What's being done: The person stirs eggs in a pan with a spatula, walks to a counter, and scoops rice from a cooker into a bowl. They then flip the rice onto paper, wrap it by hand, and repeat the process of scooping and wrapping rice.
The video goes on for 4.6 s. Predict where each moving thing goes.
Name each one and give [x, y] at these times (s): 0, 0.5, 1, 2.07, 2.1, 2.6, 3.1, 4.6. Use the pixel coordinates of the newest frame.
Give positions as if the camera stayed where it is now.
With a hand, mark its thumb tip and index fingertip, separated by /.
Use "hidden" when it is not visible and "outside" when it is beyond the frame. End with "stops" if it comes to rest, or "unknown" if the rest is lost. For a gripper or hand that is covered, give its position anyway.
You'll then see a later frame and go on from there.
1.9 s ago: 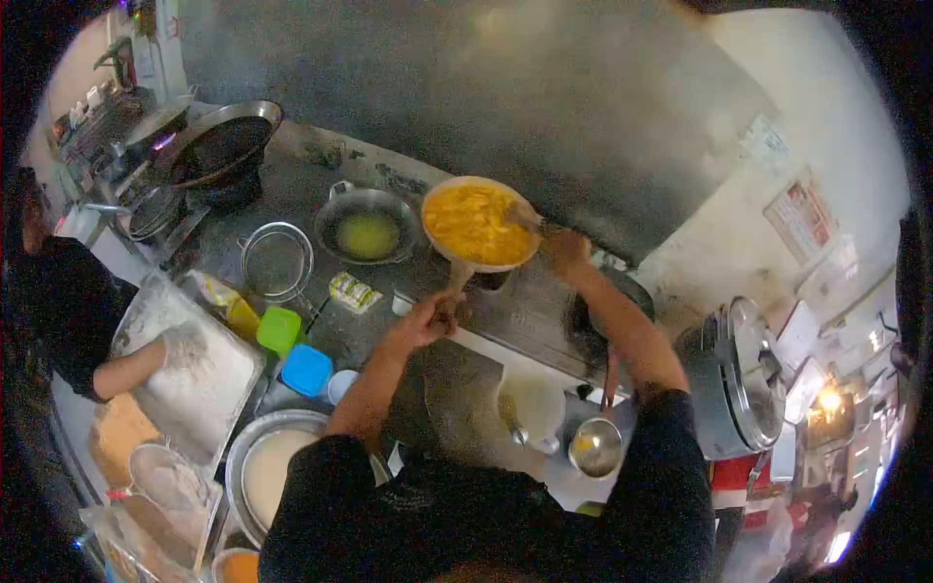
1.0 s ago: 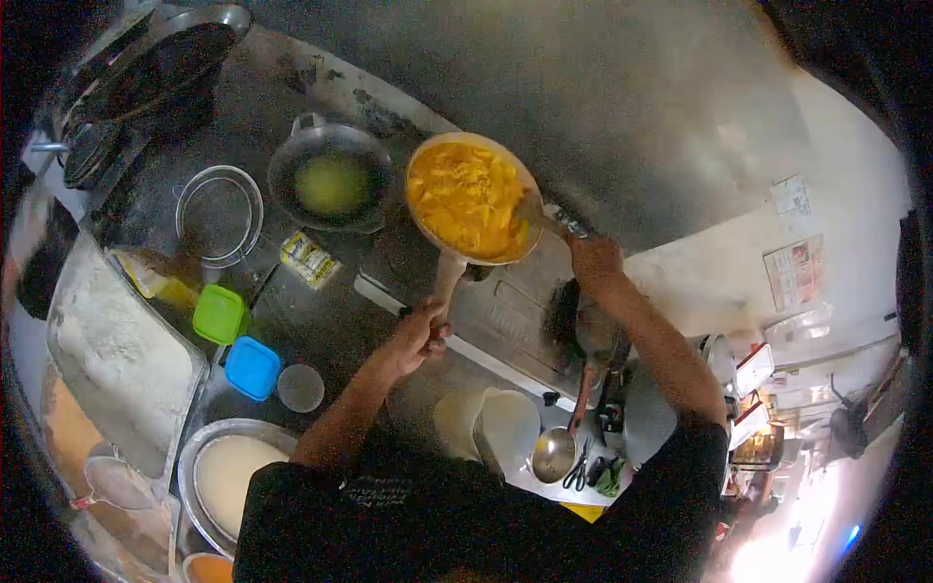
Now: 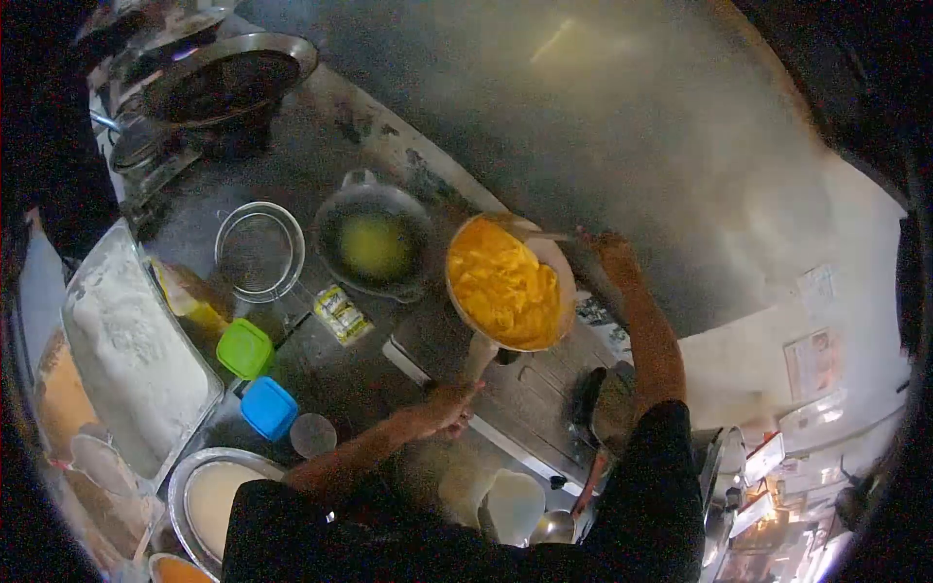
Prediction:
beige frying pan with scrambled eggs: [509, 286] [512, 285] [520, 291] [516, 290] [514, 289] [521, 287] [529, 295] [525, 302]
slotted spatula: [545, 236] [504, 241] [531, 295] [581, 296] [582, 293] [548, 344] [496, 323] [500, 329]
left hand: [474, 386]/[481, 389] [469, 382]/[474, 392] [468, 382]/[478, 388] [494, 396]/[495, 400] [492, 395]/[494, 400] [438, 353]/[427, 356] [444, 363]/[428, 360] [466, 394]/[451, 395]
right hand: [598, 242]/[585, 226] [572, 205]/[541, 195] [587, 311]/[596, 306] [606, 316]/[604, 302] [612, 312]/[612, 299] [587, 359]/[599, 353] [496, 363]/[500, 358] [534, 359]/[534, 358]

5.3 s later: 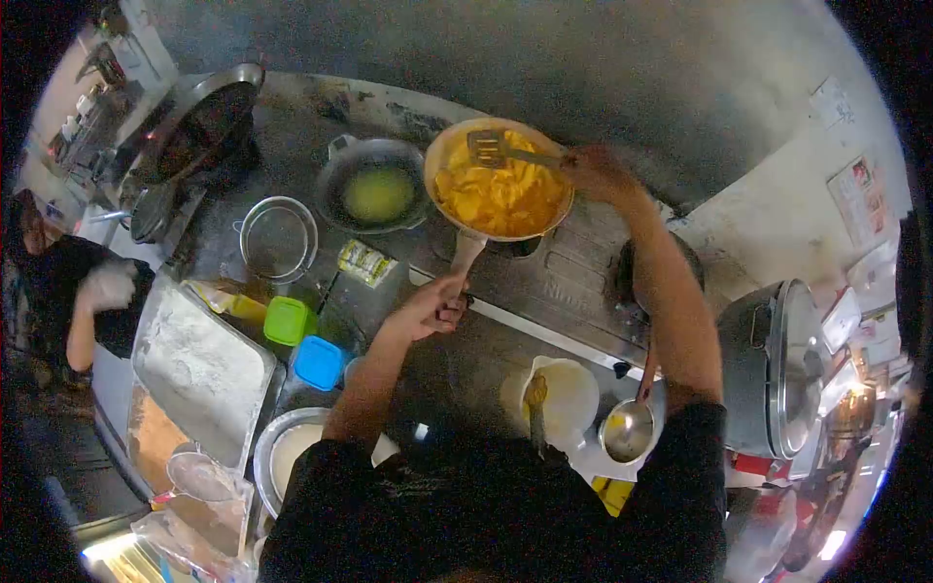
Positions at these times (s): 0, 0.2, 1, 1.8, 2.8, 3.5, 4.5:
slotted spatula: [519, 154] [552, 191] [527, 224] [563, 193] [530, 228] [539, 204] [507, 152]
left hand: [459, 278]/[463, 287] [458, 275]/[466, 287] [477, 284]/[473, 294] [503, 291]/[499, 307] [509, 288]/[506, 309] [496, 282]/[493, 300] [490, 281]/[485, 297]
right hand: [559, 168]/[567, 164] [611, 190]/[616, 184] [559, 254]/[556, 249] [607, 188]/[619, 183] [574, 232]/[583, 228] [583, 222]/[596, 220] [541, 165]/[550, 171]

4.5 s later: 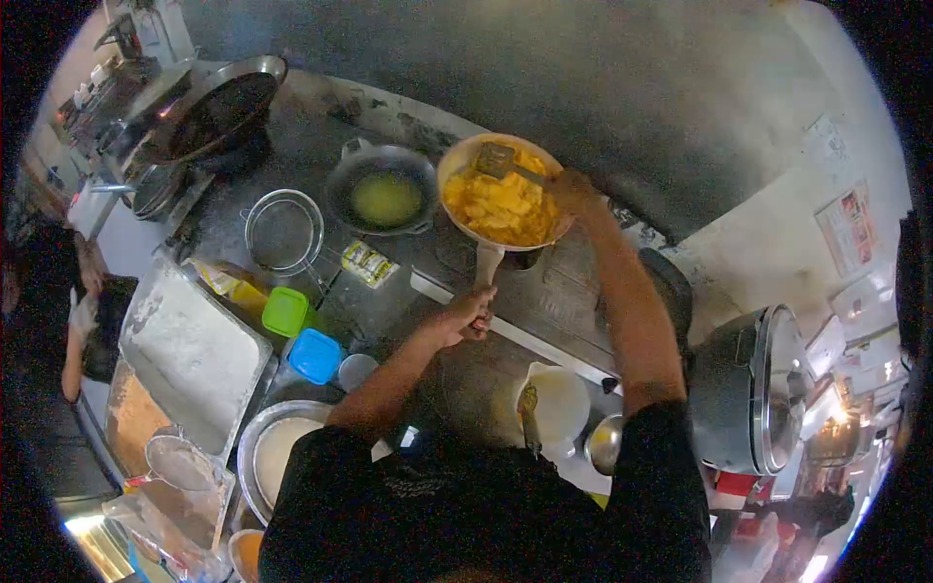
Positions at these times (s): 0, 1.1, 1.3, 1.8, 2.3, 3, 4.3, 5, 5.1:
slotted spatula: [516, 169] [584, 190] [568, 181] [510, 150] [541, 196] [555, 230] [530, 218] [555, 203] [553, 210]
left hand: [494, 287]/[487, 302] [493, 290]/[493, 305] [495, 284]/[495, 301] [495, 283]/[493, 302] [493, 287]/[493, 303] [522, 288]/[515, 306] [504, 291]/[501, 308] stops
right hand: [547, 183]/[554, 190] [597, 208]/[598, 203] [598, 196]/[586, 181] [564, 143]/[542, 136] [611, 190]/[594, 162] [617, 242]/[609, 229] [563, 232]/[563, 230] [596, 211]/[601, 209] [599, 220]/[611, 218]

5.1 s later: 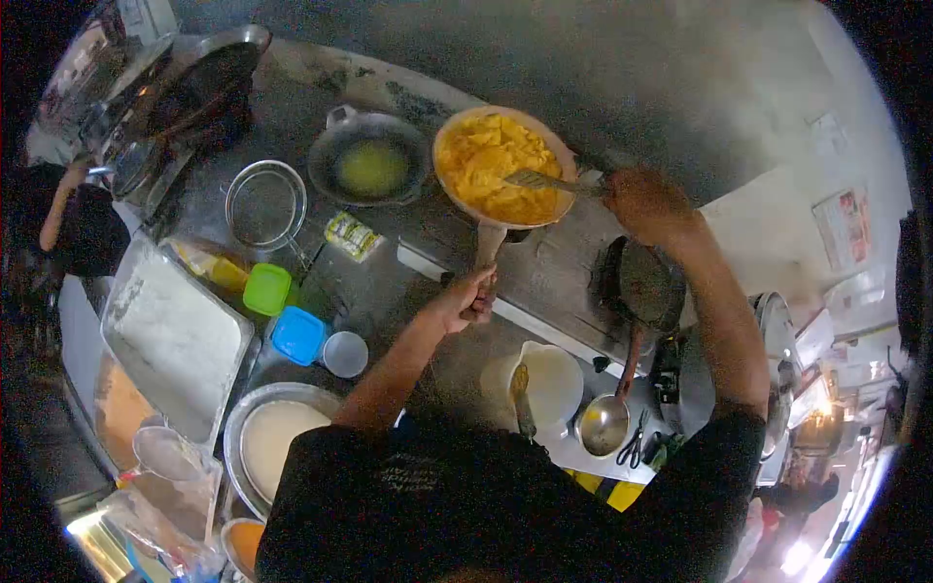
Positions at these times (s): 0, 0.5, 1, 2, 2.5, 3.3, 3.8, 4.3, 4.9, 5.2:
slotted spatula: [554, 184] [474, 163] [569, 150] [517, 166] [521, 194] [548, 164] [541, 178] [563, 177] [557, 171] [583, 201]
right hand: [604, 196]/[616, 195] [498, 186]/[505, 187] [605, 153]/[618, 153] [551, 206]/[546, 195] [572, 227]/[574, 226] [588, 185]/[595, 188] [587, 190]/[586, 184] [616, 184]/[619, 185] [598, 182]/[606, 181] [629, 187]/[639, 190]

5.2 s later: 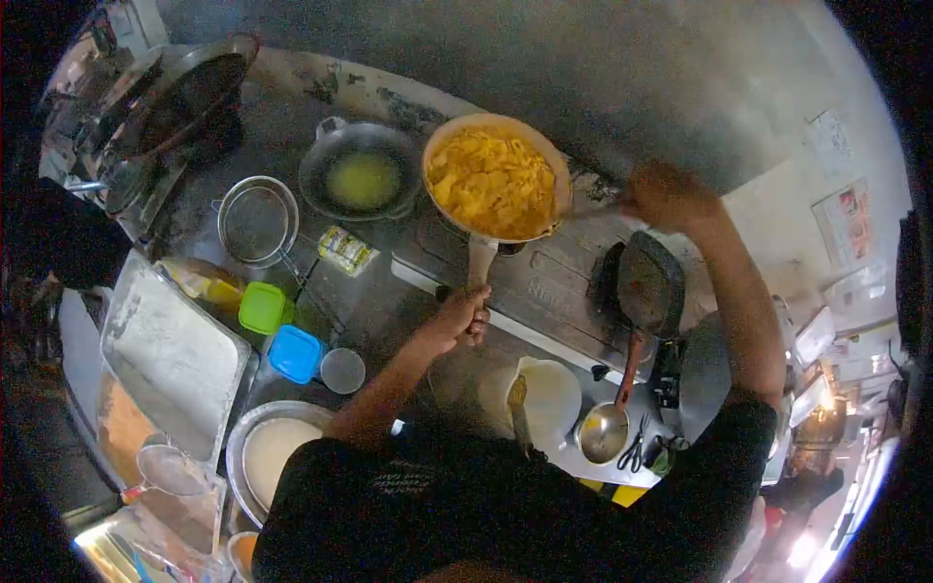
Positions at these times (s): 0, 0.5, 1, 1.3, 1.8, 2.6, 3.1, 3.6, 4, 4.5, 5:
slotted spatula: [577, 216] [568, 179] [519, 211] [527, 183] [560, 211] [501, 154] [565, 183] [546, 152] [505, 190] [516, 208] [497, 151]
right hand: [625, 201]/[636, 202] [598, 187]/[607, 188] [557, 230]/[566, 229] [568, 208]/[575, 212] [605, 218]/[625, 215] [535, 172]/[541, 172] [617, 211]/[622, 211] [555, 171]/[562, 165] [550, 232]/[540, 210] [578, 243]/[577, 234] [513, 184]/[513, 175]

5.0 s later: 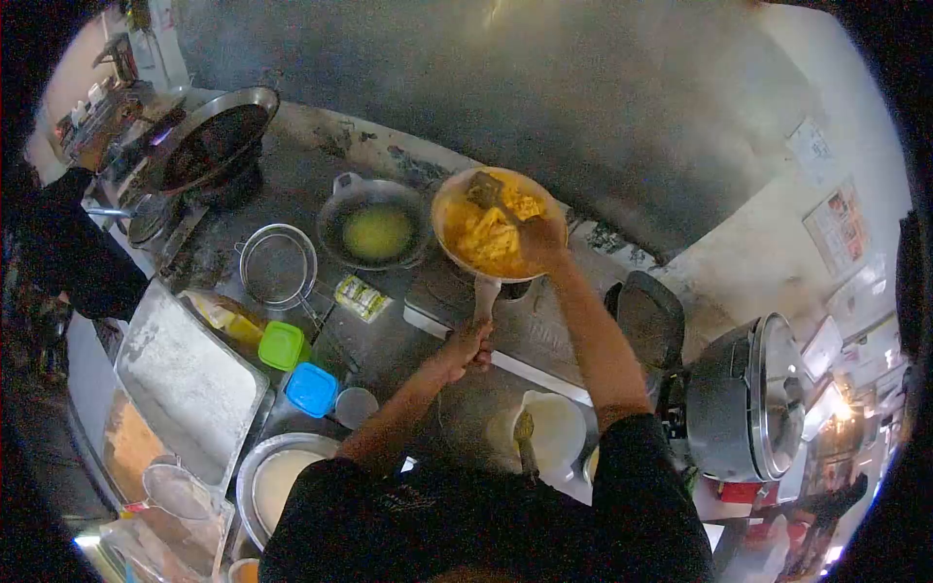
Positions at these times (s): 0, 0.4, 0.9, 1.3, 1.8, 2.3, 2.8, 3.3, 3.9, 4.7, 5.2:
slotted spatula: [499, 204] [544, 231] [541, 236] [528, 262] [483, 208] [525, 253] [575, 206] [497, 208] [511, 265] [542, 200] [563, 252]
left hand: [490, 320]/[489, 335] [488, 319]/[492, 335] [484, 320]/[483, 335] [430, 284]/[410, 291] [440, 287]/[434, 295] [465, 307]/[471, 321] [486, 310]/[484, 325] [491, 309]/[485, 325] [488, 310]/[491, 321] [488, 302]/[490, 318] [490, 309]/[487, 326]
right hand: [514, 234]/[514, 225] [587, 248]/[592, 247] [593, 237]/[593, 231] [569, 267]/[574, 261] [509, 232]/[512, 228] [547, 269]/[547, 267] [615, 220]/[623, 221] [514, 242]/[513, 234] [547, 280]/[550, 277] [580, 218]/[583, 218] [596, 254]/[602, 253]

